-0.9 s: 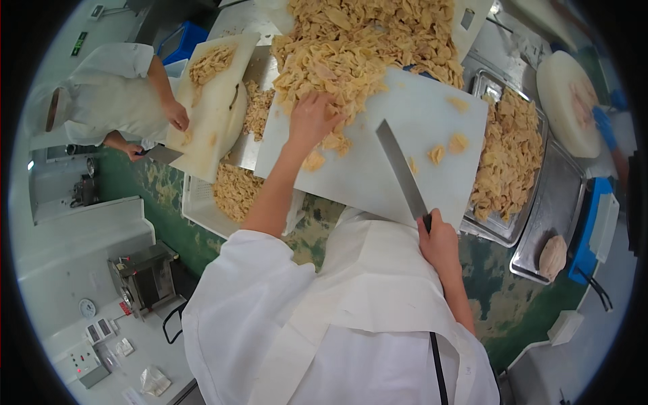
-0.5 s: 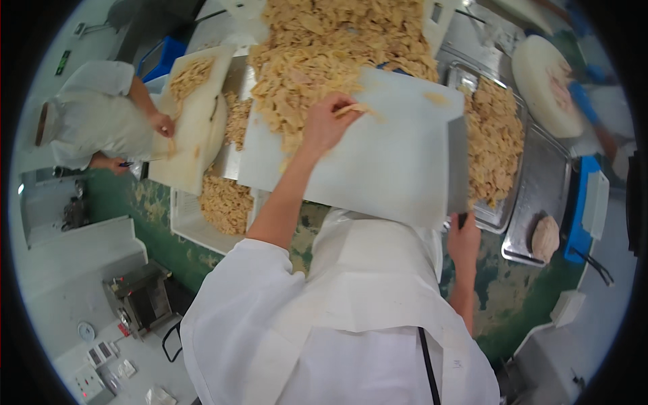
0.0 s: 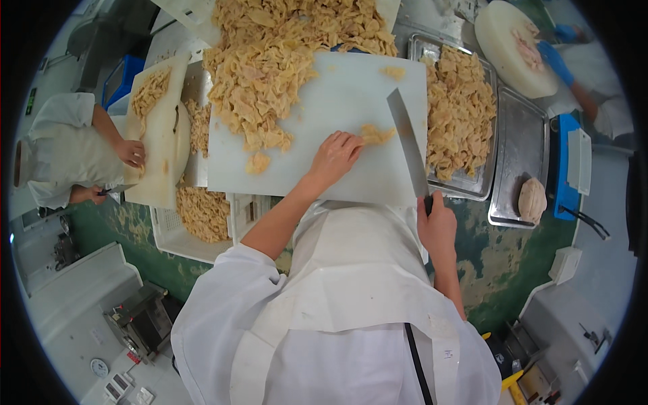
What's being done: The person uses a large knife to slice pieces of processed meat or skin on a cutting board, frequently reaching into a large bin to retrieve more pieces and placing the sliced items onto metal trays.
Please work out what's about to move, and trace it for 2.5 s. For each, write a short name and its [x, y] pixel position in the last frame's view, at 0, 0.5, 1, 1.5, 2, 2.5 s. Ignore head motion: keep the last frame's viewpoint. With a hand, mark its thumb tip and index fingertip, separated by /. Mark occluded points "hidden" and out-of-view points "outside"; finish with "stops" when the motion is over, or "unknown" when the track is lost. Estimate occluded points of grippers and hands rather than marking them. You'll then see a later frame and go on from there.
large knife with black handle: [412, 152] [390, 161] [381, 164] [420, 153] [419, 147] [401, 141]
flat piece of yellowish skin: [373, 135] [364, 138] [388, 131] hidden hidden hidden
narrow strip of yellowish skin: hidden hidden hidden hidden [362, 115] [352, 125]
left hand: [360, 148]/[359, 144] [353, 152]/[350, 151] [286, 100]/[270, 88] [256, 67]/[246, 62] [357, 129]/[352, 118] [337, 137]/[336, 133]
right hand: [421, 200]/[430, 204] [406, 211]/[415, 213] [399, 206]/[408, 207] [424, 196]/[434, 200] [423, 193]/[432, 197] [421, 183]/[431, 186]

